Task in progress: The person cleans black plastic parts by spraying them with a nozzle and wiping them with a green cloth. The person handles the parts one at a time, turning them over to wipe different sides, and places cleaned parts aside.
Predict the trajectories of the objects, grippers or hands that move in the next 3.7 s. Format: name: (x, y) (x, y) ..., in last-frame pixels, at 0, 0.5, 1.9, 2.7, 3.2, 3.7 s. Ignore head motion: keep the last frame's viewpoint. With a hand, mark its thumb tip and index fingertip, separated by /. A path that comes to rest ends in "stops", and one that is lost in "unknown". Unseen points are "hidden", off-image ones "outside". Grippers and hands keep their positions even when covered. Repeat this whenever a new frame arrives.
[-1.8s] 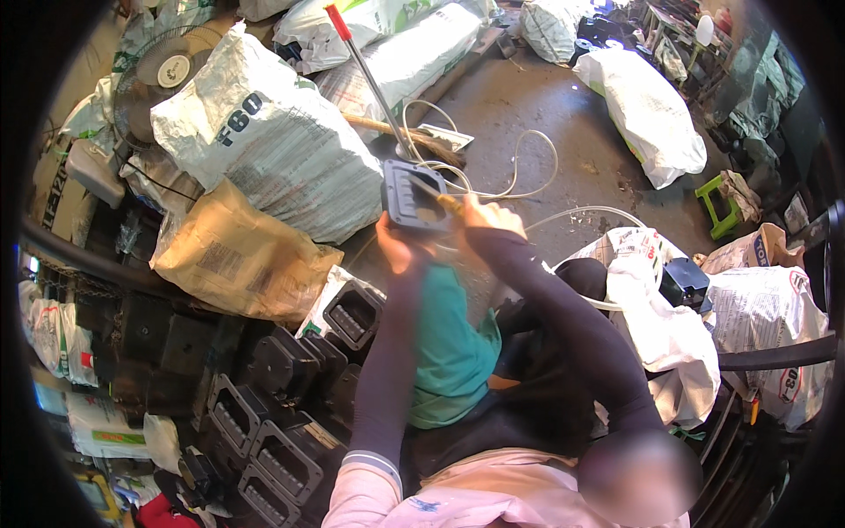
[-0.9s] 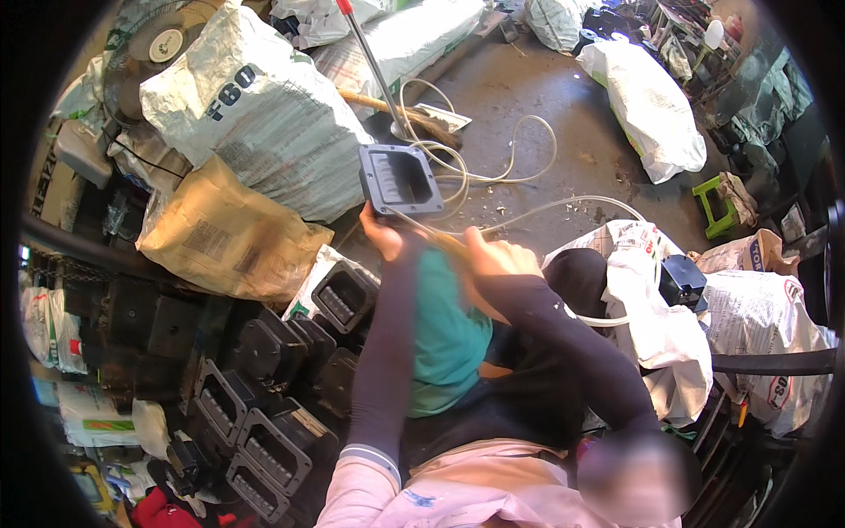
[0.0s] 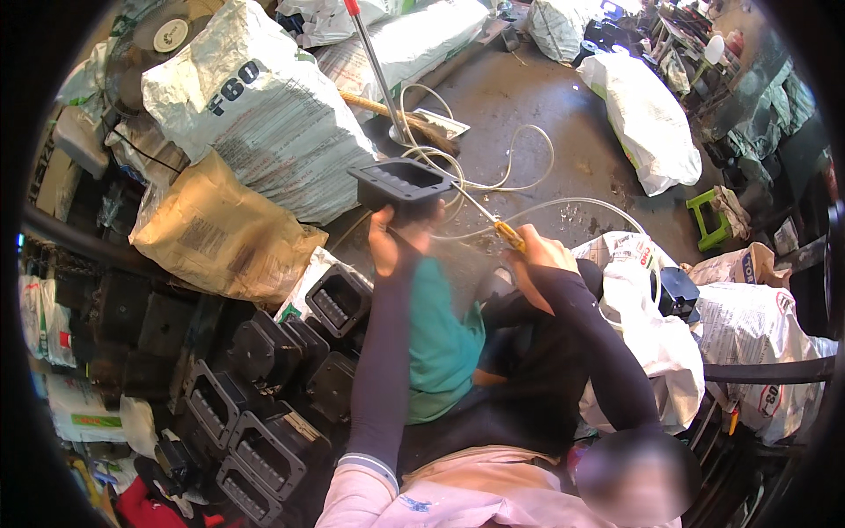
black plastic recessed handle part: (400, 189) (430, 189) (416, 192) (412, 187) (422, 187) (411, 190)
yellow air spray gun with hose: (511, 238) (497, 255) (488, 223) (491, 248) (483, 217) (511, 256)
left hand: (385, 206)/(404, 180) (380, 205)/(413, 188) (414, 210)/(382, 199) (411, 214)/(390, 198) (415, 217)/(392, 196) (403, 216)/(390, 196)
right hand: (509, 255)/(520, 238) (513, 276)/(512, 256) (489, 235)/(508, 225) (500, 266)/(511, 249) (485, 233)/(501, 223) (511, 277)/(526, 262)

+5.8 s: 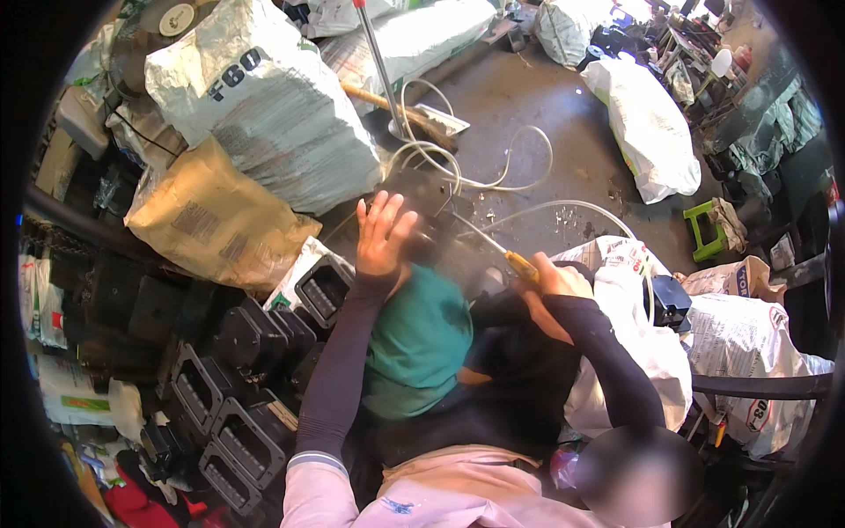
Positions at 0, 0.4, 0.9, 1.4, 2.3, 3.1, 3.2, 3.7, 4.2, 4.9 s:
black plastic recessed handle part: (419, 218) (394, 286) (392, 284) (356, 204) (341, 215) (398, 247) (396, 247) (400, 274) (407, 266) (413, 269)
yellow air spray gun with hose: (524, 268) (506, 306) (498, 313) (489, 249) (468, 392) (484, 436) stops
green cloth: (419, 341) (419, 341) (419, 341) (419, 341) (419, 341) (428, 345) (435, 323) (405, 278) (420, 308) (406, 318)
left hand: (398, 235)/(410, 210) (380, 323)/(399, 297) (388, 281)/(366, 269) (378, 229)/(324, 201) (297, 218)/(319, 202) (344, 249)/(379, 232) (340, 248)/(380, 231) (341, 259)/(390, 234) (349, 250)/(389, 240) (356, 276)/(394, 258)
right hand: (528, 281)/(542, 264) (506, 325)/(511, 302) (499, 326)/(503, 304) (486, 285)/(506, 265) (484, 404)/(483, 381) (468, 270)/(469, 273) (496, 252)/(487, 253) (388, 306)/(380, 277) (454, 353)/(445, 340) (403, 308)/(399, 294)

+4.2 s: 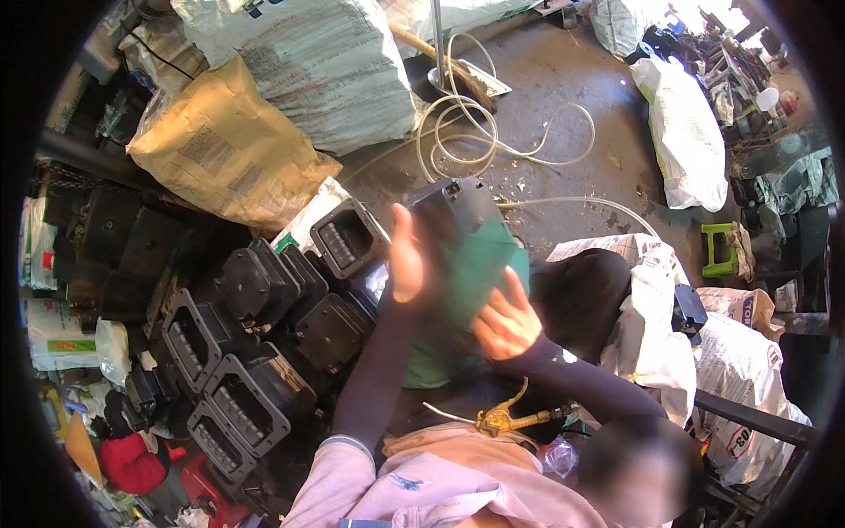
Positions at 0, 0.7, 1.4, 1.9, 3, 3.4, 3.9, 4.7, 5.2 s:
black plastic recessed handle part: (452, 231) (456, 235) (423, 256) (458, 293) (466, 335) (428, 262) (434, 249) (446, 270) (454, 294)
green cloth: (473, 284) (464, 292) (496, 280) (475, 242) (457, 263) (519, 303) (500, 297) (495, 330) (494, 316)
left hand: (388, 203)/(436, 199) (391, 233)/(435, 220) (347, 255)/(391, 230) (384, 249)/(441, 240) (440, 256)/(493, 271) (361, 213)/(429, 213) (381, 196)/(451, 205) (411, 206)/(468, 222) (405, 247)/(455, 223)
right hand: (486, 332)/(479, 317) (446, 278)/(443, 262) (466, 289)/(476, 275) (496, 257)/(486, 245) (465, 312)/(469, 285) (580, 253)/(555, 236) (457, 335)/(443, 317) (468, 305)/(461, 285) (452, 285)/(453, 254)

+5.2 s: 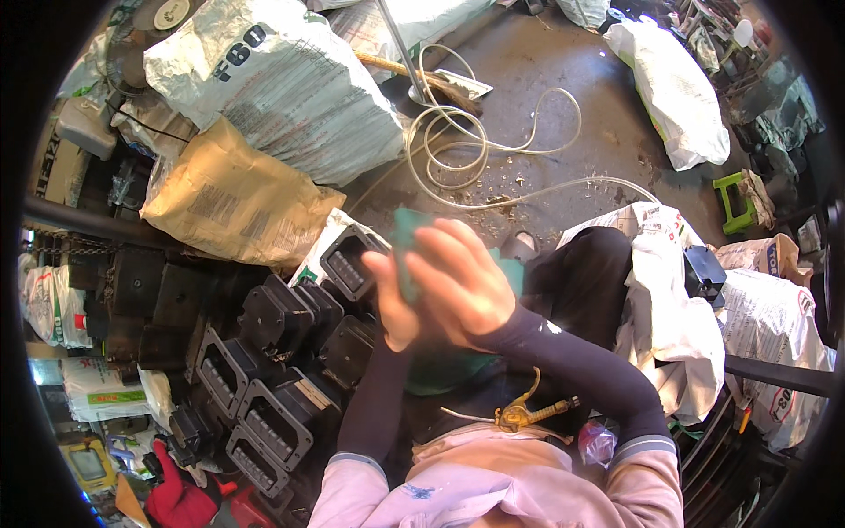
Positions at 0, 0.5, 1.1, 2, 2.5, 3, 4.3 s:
black plastic recessed handle part: (433, 297) (458, 291) (400, 277) (401, 277) (419, 281) (420, 278) (424, 297)
green cloth: (449, 310) (464, 304) (469, 284) (450, 322) (452, 342) (467, 334) (455, 334)
left hand: (379, 262)/(423, 232) (486, 333)/(485, 264) (343, 273)/(410, 240) (337, 264)/(391, 235) (353, 265)/(404, 245) (351, 261)/(394, 249) (360, 274)/(405, 263)
right hand: (432, 289)/(418, 260) (456, 238)/(452, 247) (416, 346)/(416, 278) (432, 286)/(434, 236) (477, 316)/(459, 282) (509, 268)/(508, 245) (477, 289)/(476, 264)

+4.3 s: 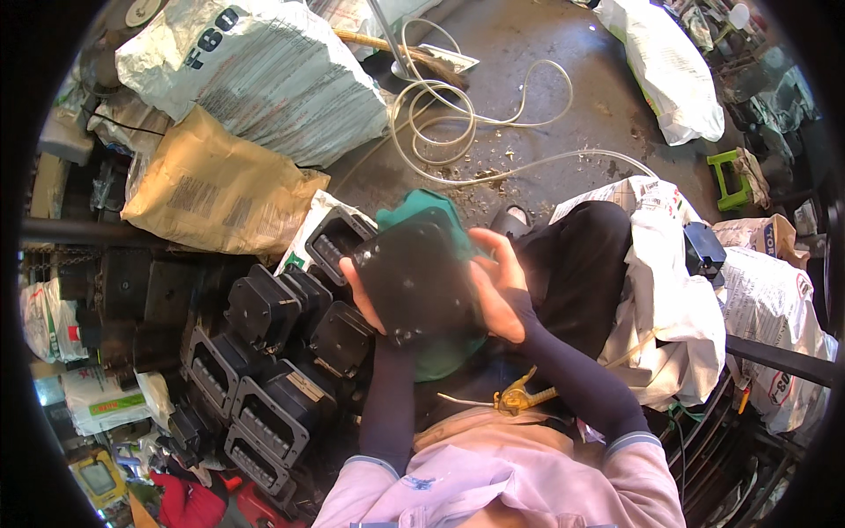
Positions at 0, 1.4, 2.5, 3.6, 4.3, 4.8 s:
black plastic recessed handle part: (415, 280) (405, 278) (438, 278) (426, 271) (450, 260) (442, 249)
green cloth: (449, 317) (475, 267) (446, 319) (448, 270) (431, 324) (443, 318)
left hand: (346, 258)/(393, 244) (392, 287)/(384, 239) (368, 275)/(417, 224) (429, 285)/(377, 221) (431, 286)/(400, 223) (417, 274)/(388, 220)
right hand: (470, 269)/(468, 242) (378, 278)/(366, 210) (459, 210)/(442, 202) (487, 238)/(475, 252) (436, 294)/(405, 270) (456, 233)/(432, 226)

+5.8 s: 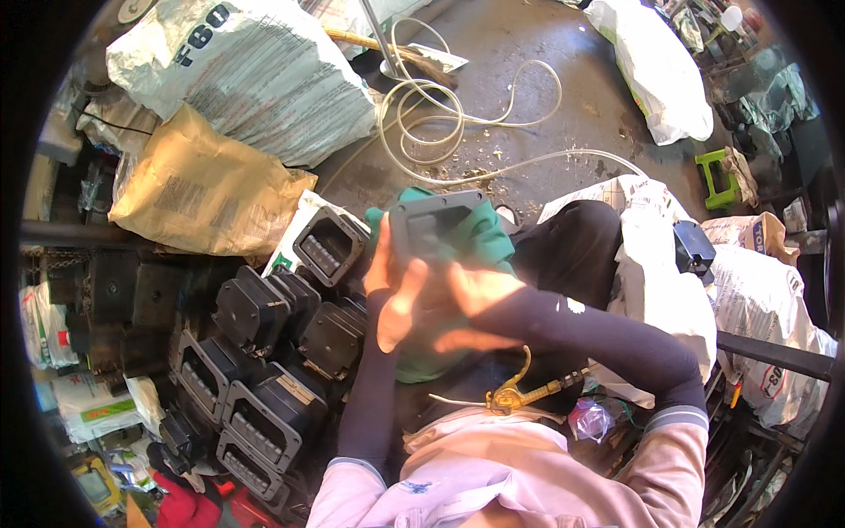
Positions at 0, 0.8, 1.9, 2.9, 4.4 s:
black plastic recessed handle part: (440, 248) (416, 242) (394, 229) (384, 146) (393, 144)
yellow air spray gun with hose: (507, 399) (507, 399) (507, 399) (523, 221) (512, 200)
green cloth: (456, 277) (432, 284) (413, 317) stops
left hand: (423, 261)/(393, 216) (382, 234)/(384, 208) (346, 239)/(364, 219) (381, 170)/(348, 156) (387, 165)/(351, 155)
right hand: (447, 351)/(452, 275) (440, 315)/(431, 274) (563, 308)/(567, 270) (526, 241)/(553, 226) (515, 222)/(543, 213)

